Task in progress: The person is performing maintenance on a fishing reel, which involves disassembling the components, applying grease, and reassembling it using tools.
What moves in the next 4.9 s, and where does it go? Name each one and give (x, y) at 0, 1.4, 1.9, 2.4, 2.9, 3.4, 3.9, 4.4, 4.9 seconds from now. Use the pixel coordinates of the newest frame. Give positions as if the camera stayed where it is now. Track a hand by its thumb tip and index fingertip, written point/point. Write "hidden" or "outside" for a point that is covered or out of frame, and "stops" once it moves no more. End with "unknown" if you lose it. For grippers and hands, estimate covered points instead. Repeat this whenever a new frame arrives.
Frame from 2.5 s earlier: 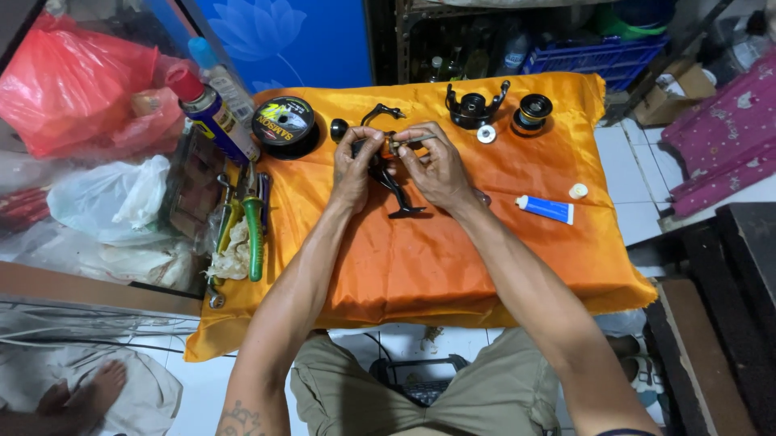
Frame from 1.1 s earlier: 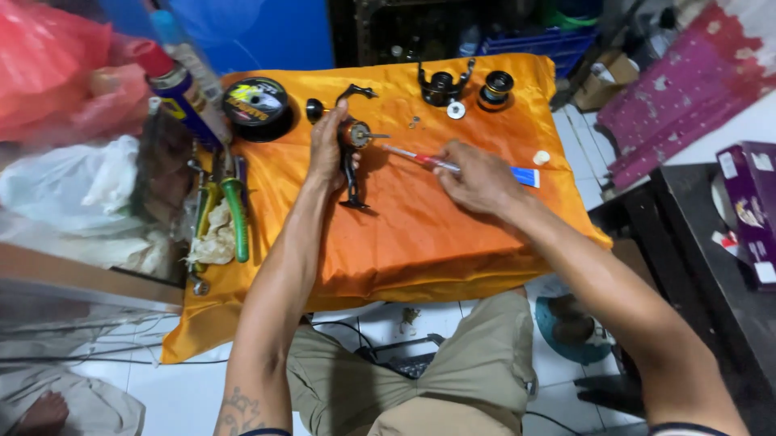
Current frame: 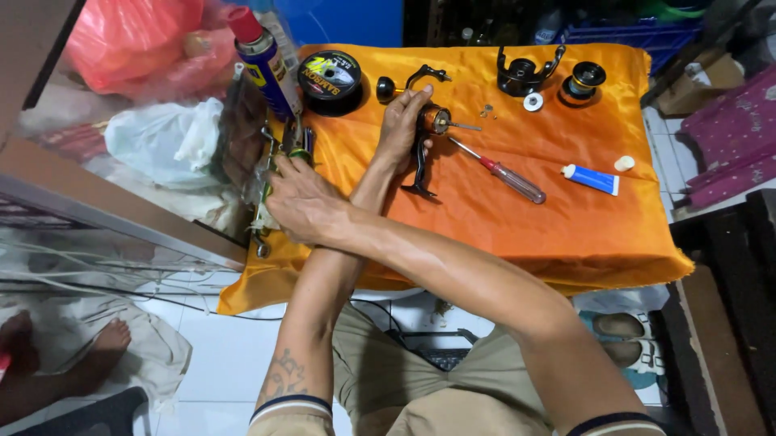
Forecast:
black and gold fishing reel body: (426, 122) (408, 117) (419, 114) (421, 113) (418, 114) (422, 115) (423, 114) (426, 115) (432, 118)
red-handled screwdriver: (497, 170) (497, 170) (497, 170) (497, 170) (497, 170) (497, 170) (497, 170) (498, 170) (515, 153)
crumpled white rag: (264, 216) (567, 152) (546, 169) (546, 155) (544, 170) (554, 168) (534, 158) (523, 160) (523, 160)
left hand: (433, 88)/(420, 106) (399, 76)/(418, 94) (409, 76)/(424, 93) (411, 77)/(425, 94) (408, 76)/(424, 94) (409, 75)/(425, 94) (410, 76)/(426, 93) (427, 86)/(427, 95) (440, 89)/(433, 99)
right hand: (286, 215)/(287, 207) (576, 141)/(554, 123) (555, 156)/(556, 110) (543, 162)/(547, 161) (553, 174)/(535, 147) (562, 161)/(549, 166) (523, 168)/(525, 150) (505, 186)/(514, 174) (541, 162)/(529, 148)

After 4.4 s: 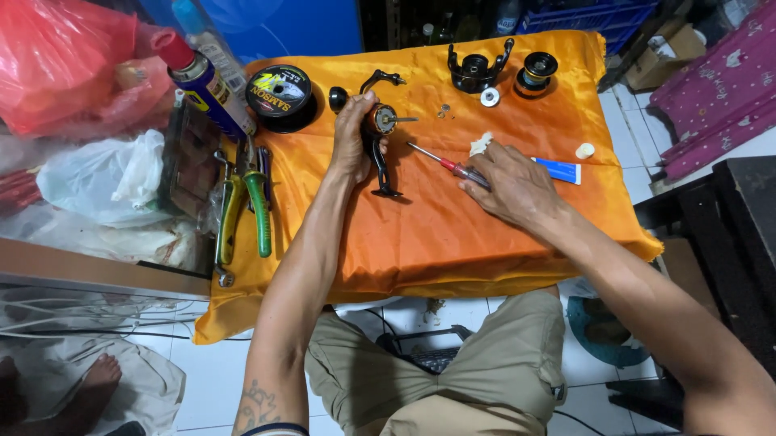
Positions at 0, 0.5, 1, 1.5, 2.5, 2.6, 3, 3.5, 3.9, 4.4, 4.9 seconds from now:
red-handled screwdriver: (458, 170) (471, 151) (464, 138) (455, 133) (457, 127) (455, 125) (457, 129) (457, 131) (459, 136) (453, 133) (453, 134)
left hand: (373, 93)/(376, 102) (386, 96)/(382, 105) (392, 98)/(385, 110) (391, 96)/(383, 111) (395, 106)/(383, 113) (392, 104)/(380, 112) (389, 104)/(380, 112) (389, 106)/(381, 111) (385, 108)/(375, 112) (384, 109)/(376, 111) (391, 111)/(383, 110)
right hand: (465, 186)/(473, 172) (496, 159)/(484, 145) (478, 148)/(478, 142) (468, 138)/(468, 135) (464, 132)/(488, 137) (468, 128)/(489, 132) (465, 144)/(477, 120) (465, 147)/(475, 123) (466, 154)/(477, 124) (470, 139)/(472, 143) (461, 147)/(450, 136)

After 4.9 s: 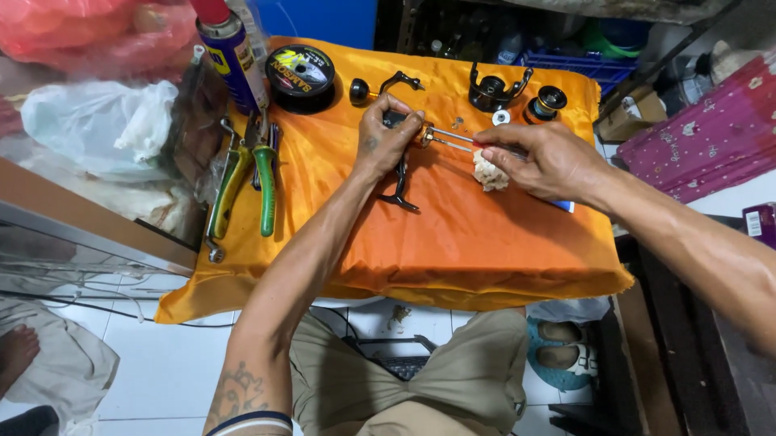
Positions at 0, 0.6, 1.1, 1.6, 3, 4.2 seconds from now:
black and gold fishing reel body: (409, 128) (410, 117) (423, 129) (425, 128) (423, 127) (432, 132)
red-handled screwdriver: (480, 143) (502, 132) (490, 142) (483, 136) (446, 135) (464, 125)
left hand: (414, 112)/(405, 109) (410, 93)/(409, 95) (426, 121)/(433, 111) (427, 117)/(432, 108) (427, 119)/(431, 109) (443, 123)/(442, 109)
right hand: (487, 156)/(476, 145) (503, 155)/(502, 131) (467, 163)/(474, 152) (470, 154)/(485, 146) (456, 149)/(460, 137) (457, 156)/(472, 160)

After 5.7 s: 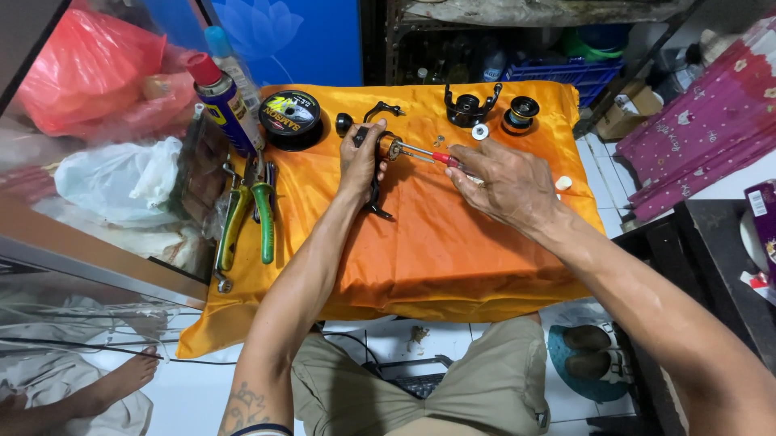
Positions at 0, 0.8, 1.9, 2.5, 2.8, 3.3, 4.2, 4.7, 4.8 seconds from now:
black and gold fishing reel body: (380, 145) (378, 143) (370, 139) (368, 138) (369, 138) (369, 138) (365, 131) stops
red-handled screwdriver: (446, 159) (445, 153) (440, 145) (435, 144) (437, 143) (440, 143) (439, 128) stops
left hand: (384, 120)/(377, 131) (378, 121)/(371, 134) (370, 117)/(364, 128) (368, 114)/(361, 126) (370, 116)/(363, 127) (370, 115)/(363, 127) (363, 108)/(355, 121) stops
right hand: (456, 173)/(453, 154) (452, 162)/(459, 153) (449, 162)/(459, 141) (446, 150)/(467, 154) (447, 143)/(472, 156) (454, 150)/(473, 151) (448, 142)/(461, 122) (447, 128)/(462, 125) (451, 127)/(464, 135)

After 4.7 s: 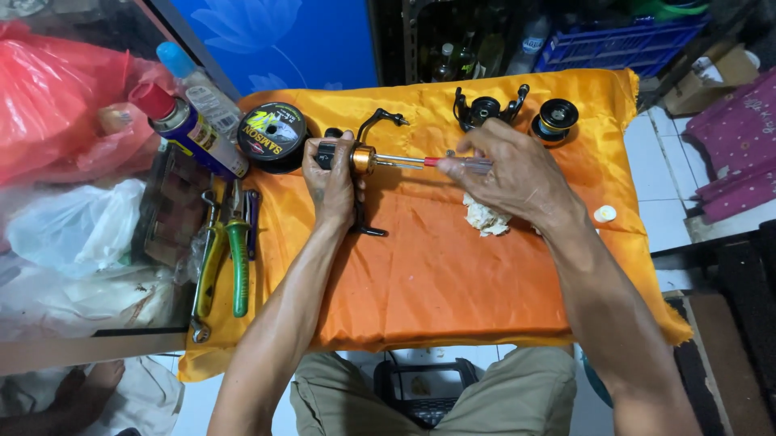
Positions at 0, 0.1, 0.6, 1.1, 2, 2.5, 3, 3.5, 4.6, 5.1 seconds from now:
black and gold fishing reel body: (352, 157) (351, 156) (349, 156) (349, 157) (345, 154) (342, 155) (341, 160) (343, 161) (335, 160) (342, 161)
red-handled screwdriver: (434, 162) (434, 160) (434, 162) (433, 160) (439, 156) (424, 172) (424, 172) (427, 165) (426, 167) (427, 176)
left hand: (350, 132)/(340, 145) (349, 131)/(338, 144) (346, 132)/(336, 145) (346, 130)/(336, 144) (339, 129)/(332, 144) (333, 128)/(331, 143) (331, 127)/(356, 143) (331, 128)/(342, 142) (324, 132)/(322, 140) (340, 137)/(327, 143)
right hand: (443, 164)/(465, 155) (449, 161)/(469, 167) (444, 178)/(468, 155) (444, 166)/(460, 153) (449, 168)/(467, 151) (434, 182)/(439, 170) (434, 178)/(439, 173) (438, 170)/(443, 166) (433, 172)/(441, 167) (432, 168)/(432, 195)

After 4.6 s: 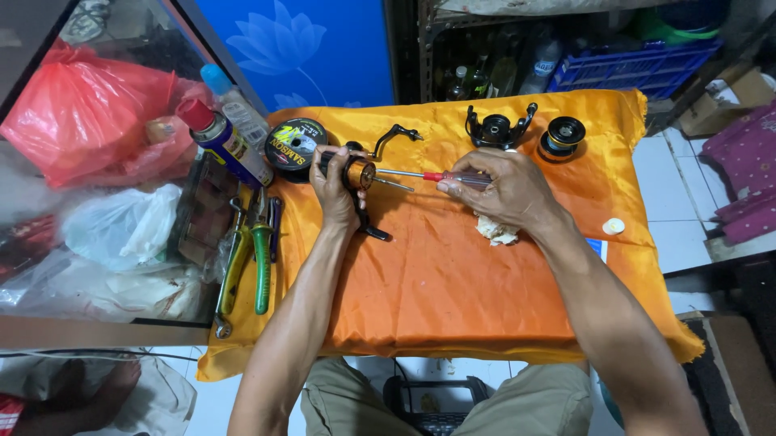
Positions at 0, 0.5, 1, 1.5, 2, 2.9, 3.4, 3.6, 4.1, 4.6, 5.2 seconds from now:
right hand: (443, 181)/(451, 177) (443, 177)/(443, 203) (446, 183)/(449, 174) (441, 182)/(450, 175) (443, 183)/(456, 175) (444, 192)/(459, 174) (439, 188)/(460, 168) (448, 177)/(464, 179) (447, 191)/(463, 171) (444, 193)/(465, 169) (447, 178)/(463, 177)

